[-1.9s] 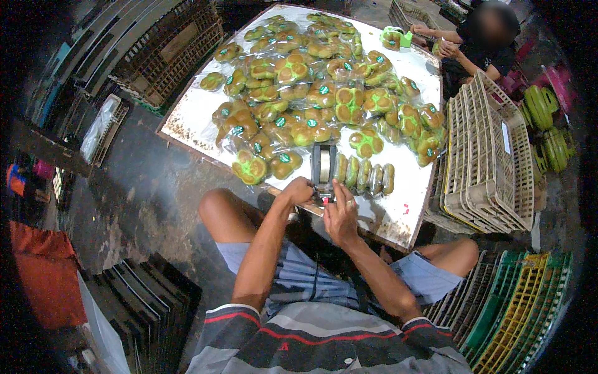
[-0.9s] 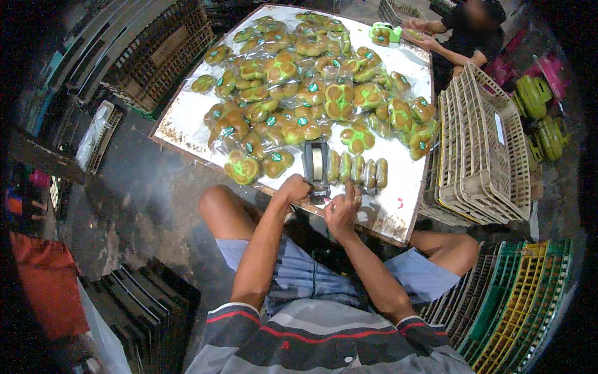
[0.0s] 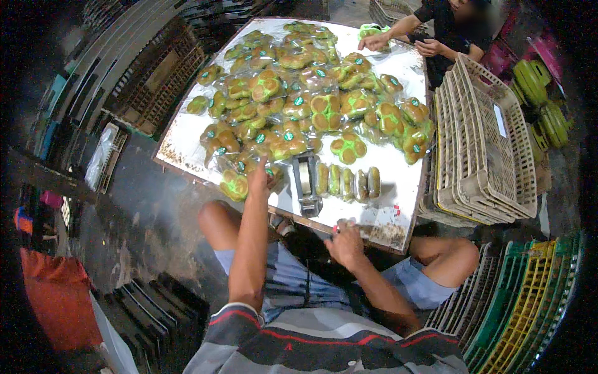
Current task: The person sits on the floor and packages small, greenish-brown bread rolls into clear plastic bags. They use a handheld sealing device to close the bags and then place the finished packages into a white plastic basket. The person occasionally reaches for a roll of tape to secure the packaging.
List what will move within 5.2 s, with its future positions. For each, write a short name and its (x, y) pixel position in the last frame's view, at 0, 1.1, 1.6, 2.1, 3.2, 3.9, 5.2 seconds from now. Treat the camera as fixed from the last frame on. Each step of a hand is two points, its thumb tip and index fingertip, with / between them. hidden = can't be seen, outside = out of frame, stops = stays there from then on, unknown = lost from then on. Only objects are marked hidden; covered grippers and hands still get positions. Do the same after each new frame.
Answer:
bagged green-brown bread roll: (282, 149) (338, 248) (334, 239) (331, 247) (280, 220) (313, 229) (382, 181)
bagged green-brown bread roll: (234, 184) (234, 184) (234, 184) (234, 184) (234, 184) (234, 184) (327, 232)
left hand: (267, 158)/(267, 164) (346, 235)/(350, 232) (332, 215)/(336, 202) (336, 231)/(332, 228) (273, 216)/(276, 205) (296, 208)/(308, 207) (316, 206)/(330, 208)
right hand: (327, 241)/(337, 239) (363, 218)/(361, 219) (346, 221)/(346, 210) (342, 226)/(344, 220) (304, 208)/(309, 215) (318, 230)/(326, 201) (350, 208)/(353, 203)

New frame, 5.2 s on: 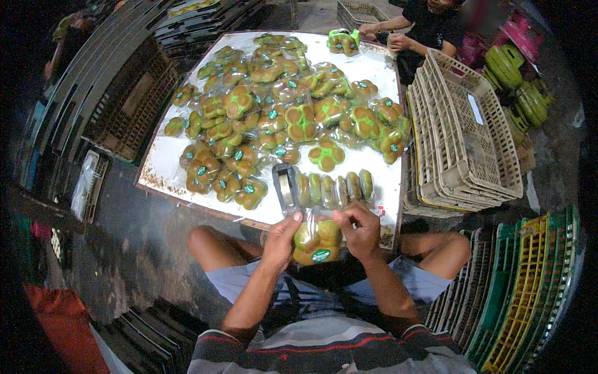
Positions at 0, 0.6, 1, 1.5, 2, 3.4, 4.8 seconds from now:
bagged green-brown bread roll: (316, 241) (317, 247) (315, 249) (297, 250) (271, 235) (317, 245) (379, 184)
bagged green-brown bread roll: (250, 193) (250, 193) (250, 193) (250, 193) (250, 193) (250, 193) (314, 242)
left hand: (302, 216)/(316, 217) (320, 235)/(313, 218) (312, 230)/(310, 231) (290, 234)/(278, 222) (266, 229)/(268, 221) (294, 230)/(310, 225) (297, 214)/(305, 214)
right hand: (336, 215)/(339, 210) (332, 230)/(320, 227) (320, 237)/(322, 232) (299, 246)/(306, 231) (292, 213)/(297, 217) (319, 238)/(315, 219) (333, 211)/(334, 210)

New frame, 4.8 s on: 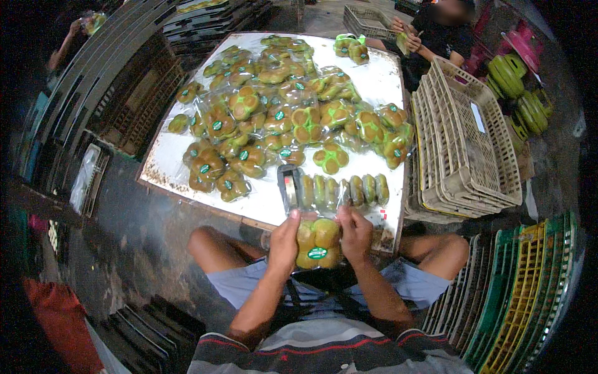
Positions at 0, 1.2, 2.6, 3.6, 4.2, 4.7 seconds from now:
bagged green-brown bread roll: (318, 243) (320, 261) (292, 230) (392, 184) stops
bagged green-brown bread roll: (331, 158) (331, 158) (331, 158) (334, 149) (330, 238) (329, 243)
left hand: (301, 215)/(309, 214) (313, 232)/(313, 233) (299, 244)/(294, 219) (339, 159)/(330, 154) (332, 227)/(334, 222) (315, 217)/(327, 212)
right hand: (337, 212)/(337, 212) (325, 240)/(327, 233) (301, 239)/(313, 242) (380, 186)/(397, 180) (346, 211)/(344, 211) (337, 226)/(350, 202)

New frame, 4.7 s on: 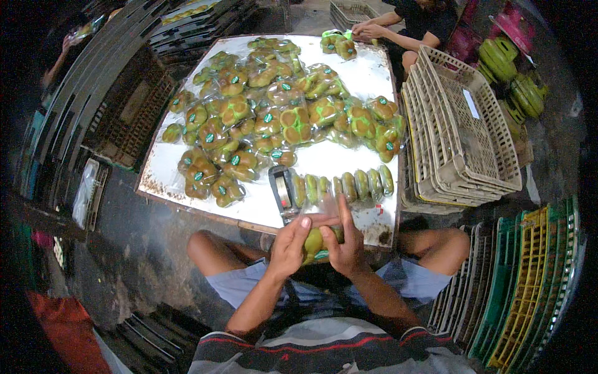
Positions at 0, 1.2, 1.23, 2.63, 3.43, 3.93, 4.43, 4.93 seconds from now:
bagged green-brown bread roll: (320, 242) (306, 250) (305, 250) (345, 189) (396, 177) stops
bagged green-brown bread roll: (240, 165) (240, 165) (240, 165) (240, 165) (317, 210) (318, 241) (319, 238) (316, 251)
left hand: (304, 217)/(317, 212) (301, 230)/(294, 228) (299, 232)/(291, 227) (269, 184)/(278, 182) (295, 196)/(290, 183) (289, 206)/(308, 208) (306, 207)/(291, 194) (324, 230)/(317, 232)
right hand: (327, 225)/(340, 200) (307, 247)/(313, 234) (305, 250)/(311, 233) (352, 186)/(364, 173) (316, 211)/(323, 187) (333, 205)/(335, 203) (322, 217)/(313, 214) (329, 221)/(331, 215)

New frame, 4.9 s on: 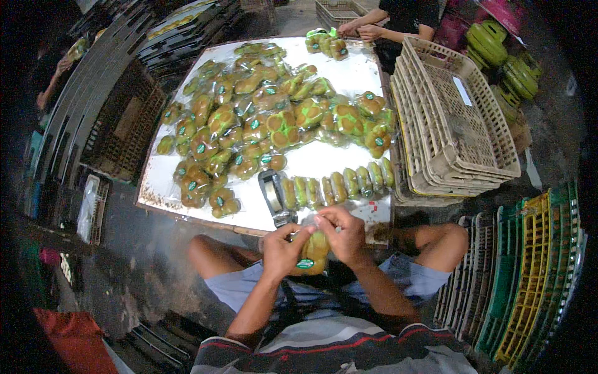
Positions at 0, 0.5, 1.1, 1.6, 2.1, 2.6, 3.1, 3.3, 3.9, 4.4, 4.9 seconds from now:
bagged green-brown bread roll: (351, 183) (351, 183) (351, 183) (351, 183) (351, 183) (351, 183) (361, 178) (383, 144) (455, 147) (460, 143) (460, 143)
bagged green-brown bread roll: (364, 180) (364, 180) (364, 180) (364, 180) (364, 180) (364, 180) (373, 176) (402, 140) (466, 147) stops
bagged green-brown bread roll: (376, 177) (376, 177) (376, 177) (376, 177) (376, 177) (376, 177) (386, 173) (420, 138) (475, 146) stops
bagged green-brown bread roll: (388, 172) (388, 172) (388, 172) (388, 172) (388, 172) (388, 172) (410, 150) (420, 140) (457, 143) (486, 147) (486, 147)
bagged green-brown bread roll: (311, 252) (302, 248) (275, 236) (267, 229) (315, 238) (395, 168) (402, 171) (436, 136) hidden hidden (487, 148)
bunch of five bagged bread rolls: (314, 191) (314, 191) (314, 191) (314, 191) (314, 191) (314, 191) (314, 191) (314, 191) (314, 191) (314, 189) (347, 164)
left hand: (311, 232)/(306, 234) (295, 224)/(291, 229) (255, 232)/(266, 225) (264, 231)/(263, 219) (304, 228)/(315, 227) (348, 193)/(345, 187) (375, 185)/(353, 175) (398, 166)/(365, 142) (415, 154)/(405, 140) (309, 192)/(290, 187) (338, 167)/(312, 160)
right hand: (316, 222)/(319, 216) (306, 230)/(314, 232) (280, 214)/(288, 214) (301, 229)/(310, 231) (319, 233)/(326, 215) (388, 169)/(408, 156) (380, 186)/(393, 162) (407, 160)/(433, 120) (467, 150)/(485, 127) (311, 201)/(346, 173) (352, 175)/(386, 145)

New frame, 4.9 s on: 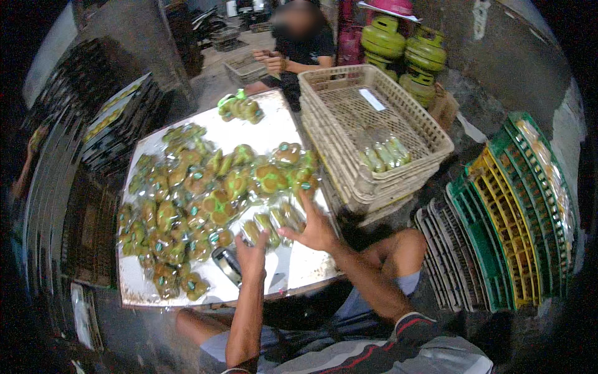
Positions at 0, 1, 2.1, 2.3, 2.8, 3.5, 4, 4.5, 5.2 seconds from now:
bunch of five bagged bread rolls: (273, 224) (407, 145) (421, 144) stops
bagged green-brown bread roll: hidden hidden hidden hidden hidden (182, 202) (220, 211) (261, 250) (281, 313)
left hand: (267, 229)/(247, 230) (272, 229)/(272, 217) (247, 194)/(210, 201) (240, 183)/(207, 193) (226, 156)/(216, 152) (170, 188)/(180, 191) (237, 211)/(220, 205) (248, 261)/(249, 248) (282, 299)/(286, 296)
right hand: (282, 231)/(304, 191) (390, 121)/(398, 110) (371, 191)/(378, 147) (372, 193)/(379, 153) unknown

